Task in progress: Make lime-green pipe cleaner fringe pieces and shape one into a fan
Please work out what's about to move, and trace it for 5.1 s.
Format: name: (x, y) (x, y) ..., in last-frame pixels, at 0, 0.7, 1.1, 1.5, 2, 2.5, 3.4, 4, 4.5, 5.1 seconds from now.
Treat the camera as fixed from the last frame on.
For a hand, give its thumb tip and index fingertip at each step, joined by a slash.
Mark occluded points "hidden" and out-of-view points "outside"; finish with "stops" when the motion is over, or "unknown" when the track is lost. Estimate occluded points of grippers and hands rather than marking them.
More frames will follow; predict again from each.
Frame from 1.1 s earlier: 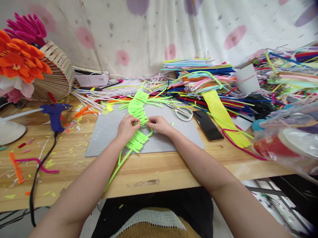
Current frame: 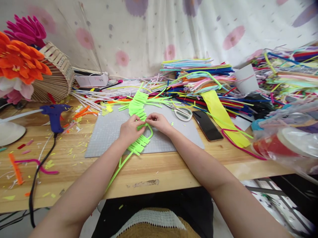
left hand: (144, 127)/(145, 124) (143, 125)/(143, 125) (145, 126)/(144, 123) (138, 123)/(142, 121) (142, 123)/(144, 122) (142, 122)/(143, 120) (144, 126)/(147, 126) (144, 126)/(146, 124) (145, 125)/(144, 125) (142, 121)/(141, 121)
right hand: (145, 120)/(147, 121) (147, 112)/(151, 114) (148, 113)/(151, 115) (150, 114)/(152, 115) (151, 114)/(152, 114) (148, 124)/(148, 124) (154, 111)/(156, 112) (152, 111)/(155, 111) (150, 115)/(151, 117) (147, 124)/(149, 125)

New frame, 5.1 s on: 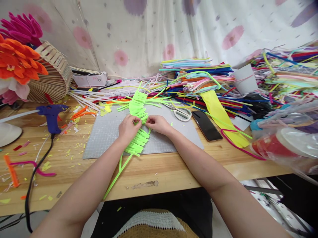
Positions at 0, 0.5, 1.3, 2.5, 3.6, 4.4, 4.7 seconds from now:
left hand: (140, 121)/(140, 122) (142, 124)/(144, 124) (142, 124)/(143, 124) (143, 126)/(145, 125) (142, 125)/(143, 125) (139, 120)/(139, 120) (140, 122)/(140, 121)
right hand: (146, 124)/(148, 126) (146, 120)/(149, 116) (153, 109)/(155, 112) (148, 116)/(151, 117) (148, 113)/(149, 115) (146, 122)/(148, 124) (145, 121)/(147, 123)

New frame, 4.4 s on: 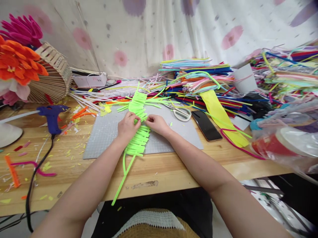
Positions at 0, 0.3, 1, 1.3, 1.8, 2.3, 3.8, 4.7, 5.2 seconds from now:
left hand: (139, 121)/(139, 120) (140, 122)/(140, 121) (139, 122)/(139, 125) (139, 121)/(138, 122) (140, 121)/(141, 121) (140, 121)/(141, 120) (141, 122)/(136, 116) (144, 125)/(137, 118) (142, 122)/(135, 111)
right hand: (146, 122)/(147, 124) (145, 121)/(147, 123) (144, 123)/(147, 124) (144, 123)/(147, 124) (145, 123)/(148, 125) (144, 122)/(148, 125) (143, 120)/(144, 119) (155, 105)/(156, 110) (154, 106)/(157, 108)

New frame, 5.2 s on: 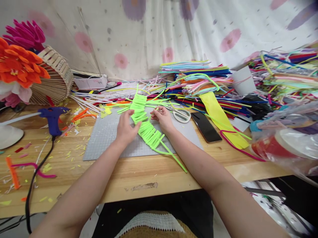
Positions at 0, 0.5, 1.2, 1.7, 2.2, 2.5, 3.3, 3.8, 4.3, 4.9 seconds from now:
lime-green pipe cleaner fringe piece: (143, 121) (141, 119) (132, 117) (132, 115) (131, 116) (133, 116) (135, 118) (135, 118) (138, 122) (138, 122)
left hand: (142, 124)/(136, 113) (161, 140)/(150, 116) (144, 135)/(140, 117) (139, 135)/(138, 118) (142, 133)/(139, 121) (138, 132)/(141, 123) (140, 129)/(143, 125) (136, 121)/(138, 120) (137, 124)/(139, 124) (134, 122)/(134, 122)
right hand: (154, 108)/(157, 110) (153, 108)/(156, 109) (146, 133)/(148, 131) (145, 139)/(148, 137) (151, 126)/(152, 126) (150, 125)/(152, 125) (146, 110)/(148, 114) (144, 108)/(146, 111) (144, 112)/(148, 113) (141, 121)/(144, 122)

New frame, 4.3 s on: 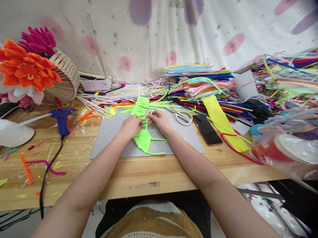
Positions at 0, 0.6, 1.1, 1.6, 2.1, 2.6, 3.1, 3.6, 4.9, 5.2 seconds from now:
right hand: (147, 114)/(151, 115) (144, 123)/(147, 124) (145, 123)/(147, 126) (146, 127)/(144, 120) (147, 126)/(144, 120) (144, 124)/(145, 125) (147, 127)/(146, 126) (146, 127)/(145, 127) (147, 123)/(147, 124) (148, 122)/(148, 123)

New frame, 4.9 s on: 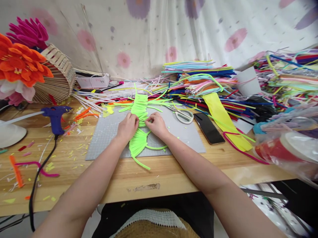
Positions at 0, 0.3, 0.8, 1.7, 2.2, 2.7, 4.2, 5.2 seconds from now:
left hand: (137, 121)/(138, 120) (139, 122)/(139, 121) (138, 122)/(139, 121) (141, 122)/(141, 121) (141, 123)/(142, 122) (145, 125)/(144, 123) (139, 120)/(142, 119) (142, 121)/(144, 120)
right hand: (146, 121)/(147, 123) (147, 121)/(148, 122) (146, 122)/(146, 124) (146, 122)/(147, 123) (147, 123)/(148, 125) (146, 119)/(148, 120) (151, 116)/(152, 114) (149, 119)/(151, 120)

